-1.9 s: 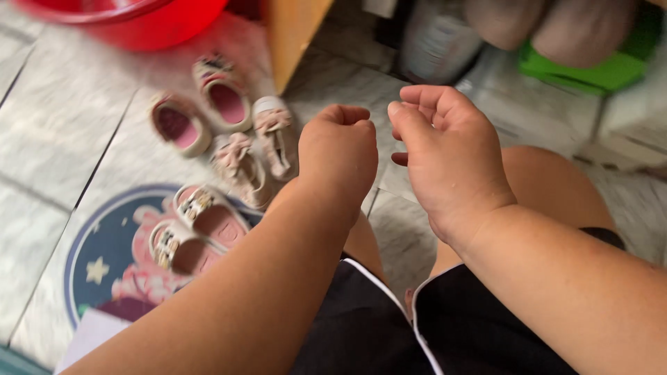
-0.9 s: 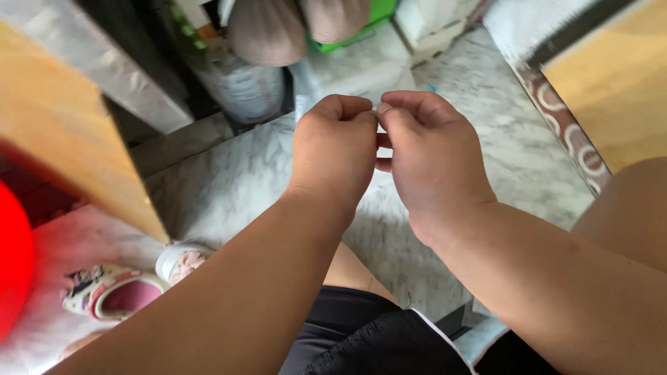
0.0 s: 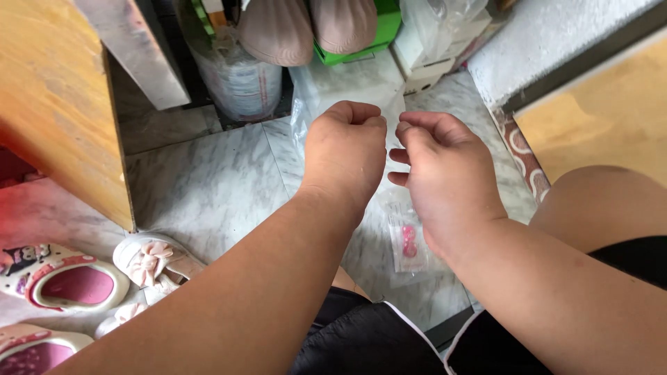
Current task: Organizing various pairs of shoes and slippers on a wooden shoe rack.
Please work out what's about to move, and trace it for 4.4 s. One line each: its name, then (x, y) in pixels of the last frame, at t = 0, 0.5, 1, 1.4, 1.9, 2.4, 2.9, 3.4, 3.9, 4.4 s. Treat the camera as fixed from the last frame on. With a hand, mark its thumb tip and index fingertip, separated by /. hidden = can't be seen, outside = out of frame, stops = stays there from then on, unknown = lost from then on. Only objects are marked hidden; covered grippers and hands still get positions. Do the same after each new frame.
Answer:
left hand: (378, 121)/(380, 117) (388, 99)/(386, 97) (389, 70)/(385, 70) (357, 31)/(351, 33) (363, 11)/(358, 16) outside outside outside outside outside
right hand: (407, 130)/(395, 119) (430, 89)/(419, 82) (436, 53)/(424, 52) outside/(396, 2) outside outside outside outside outside outside

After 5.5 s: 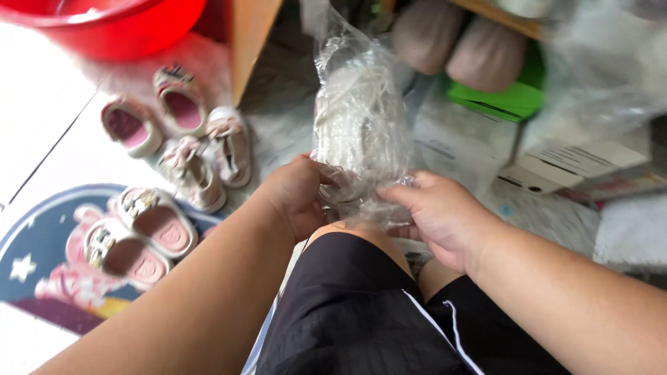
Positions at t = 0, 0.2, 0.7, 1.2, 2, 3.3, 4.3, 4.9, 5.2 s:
white shoes in crinkled clear bag: (360, 125) (305, 138) (267, 172) (285, 183) (256, 173) stops
bagged purple sneakers: (604, 73) (604, 73) (604, 73) (604, 73) (604, 73) (534, 155) (543, 130) (445, 153) (368, 136)
left hand: (340, 176)/(349, 159) (295, 181)/(302, 165) (260, 202)/(259, 185) (260, 172)/(254, 152) (533, 132)/(506, 118) (586, 115)/(514, 130) (557, 129)/(511, 140) (431, 153)/(425, 160) (332, 158)/(344, 154)
right hand: (382, 188)/(377, 184) (346, 179)/(363, 166) (313, 173)/(319, 165) (338, 175)/(335, 170) (571, 163)/(548, 158) (645, 148)/(600, 171) (626, 163)/(580, 169) (517, 184)/(480, 191) (418, 163)/(400, 171)

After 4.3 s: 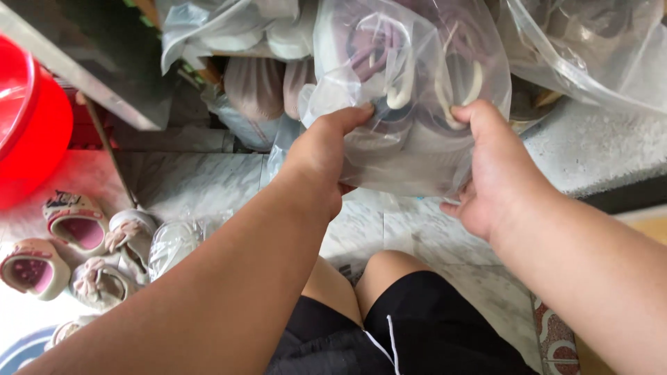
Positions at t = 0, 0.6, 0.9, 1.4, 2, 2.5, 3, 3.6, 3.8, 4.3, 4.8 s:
bagged purple sneakers: (412, 94) (297, 167) (208, 184) (157, 202) (173, 190) stops
bagged beige strappy sandals: (589, 42) (589, 42) (589, 42) (589, 42) (589, 42) (589, 42) (589, 42) (589, 42) (589, 42) (569, 105) (569, 109)
left hand: (367, 105)/(361, 123) (250, 180)/(279, 179) (161, 222)/(198, 205) (122, 218)/(151, 207) (137, 199)/(154, 200) (163, 212)/(156, 220) (244, 137)/(250, 136) (519, 100)/(483, 121) (560, 85)/(499, 114) (524, 111)/(489, 129) (506, 134)/(493, 144)
right hand: (456, 108)/(448, 121) (343, 177)/(341, 188) (244, 193)/(260, 199) (173, 190)/(199, 194) (179, 213)/(202, 201) (191, 197)/(212, 185) (263, 159)/(270, 155) (552, 140)/(519, 152) (641, 123)/(576, 151) (614, 123)/(572, 150) (579, 153)/(544, 156)

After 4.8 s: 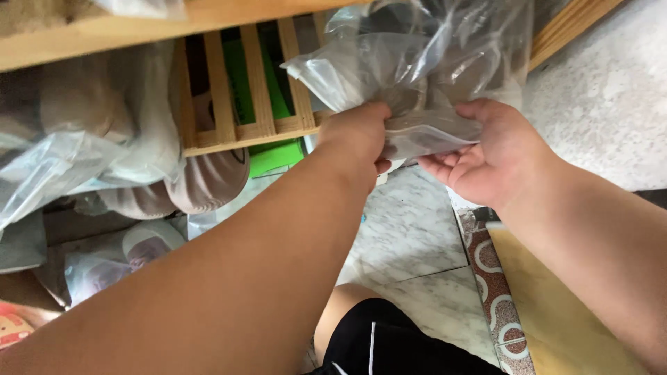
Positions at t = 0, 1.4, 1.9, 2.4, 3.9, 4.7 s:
bagged beige strappy sandals: (427, 68) (82, 194) outside outside outside outside
left hand: (385, 108)/(382, 118) (62, 312)/(89, 301) outside/(20, 374) outside outside outside
right hand: (463, 107)/(437, 116) (118, 287)/(142, 277) outside/(19, 350) outside outside outside

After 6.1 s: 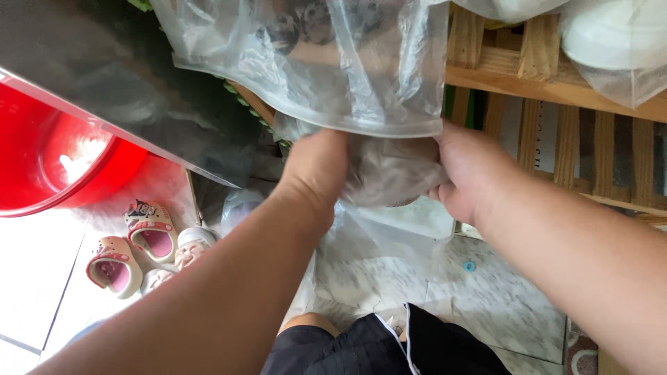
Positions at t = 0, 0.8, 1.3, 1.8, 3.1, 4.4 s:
bagged tan woven slides: (380, 161) (340, 126) (272, 201) (130, 301) (143, 350) (90, 374)
left hand: (340, 110)/(353, 134) (319, 150)/(332, 156) (264, 208)/(291, 200) (150, 305)/(186, 285) (135, 371)/(150, 374) (253, 143)/(266, 141)
right hand: (419, 113)/(408, 128) (379, 168)/(361, 173) (335, 206)/(320, 202) (208, 273)/(223, 286) (126, 351)/(146, 329) (329, 149)/(327, 171)

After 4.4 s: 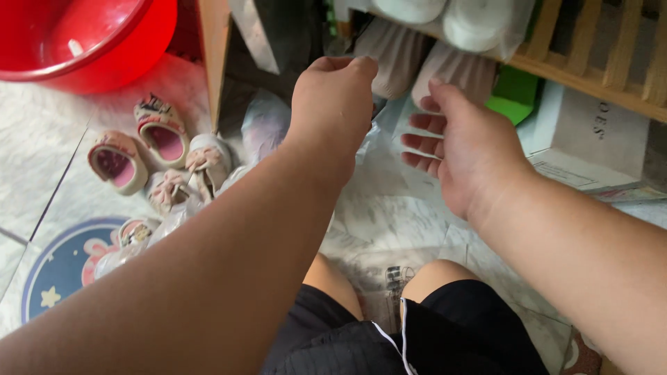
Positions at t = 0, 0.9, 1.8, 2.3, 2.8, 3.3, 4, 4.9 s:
bagged white ruched slides: (448, 16) (424, 72) (421, 38) (386, 83) (271, 158) (154, 179) (184, 172) (128, 181)
left hand: (369, 61)/(366, 69) (389, 56)/(383, 79) (375, 74)/(377, 87) (340, 126)/(350, 132) (259, 193)/(271, 193) (179, 215)/(197, 212) (190, 204)/(204, 204) (188, 68)/(232, 95)
right hand: (438, 82)/(423, 107) (472, 100)/(455, 110) (460, 94)/(445, 103) (435, 141)/(430, 141) (344, 191)/(340, 190) (234, 178)/(244, 181) (229, 178)/(251, 158) (235, 110)/(237, 121)

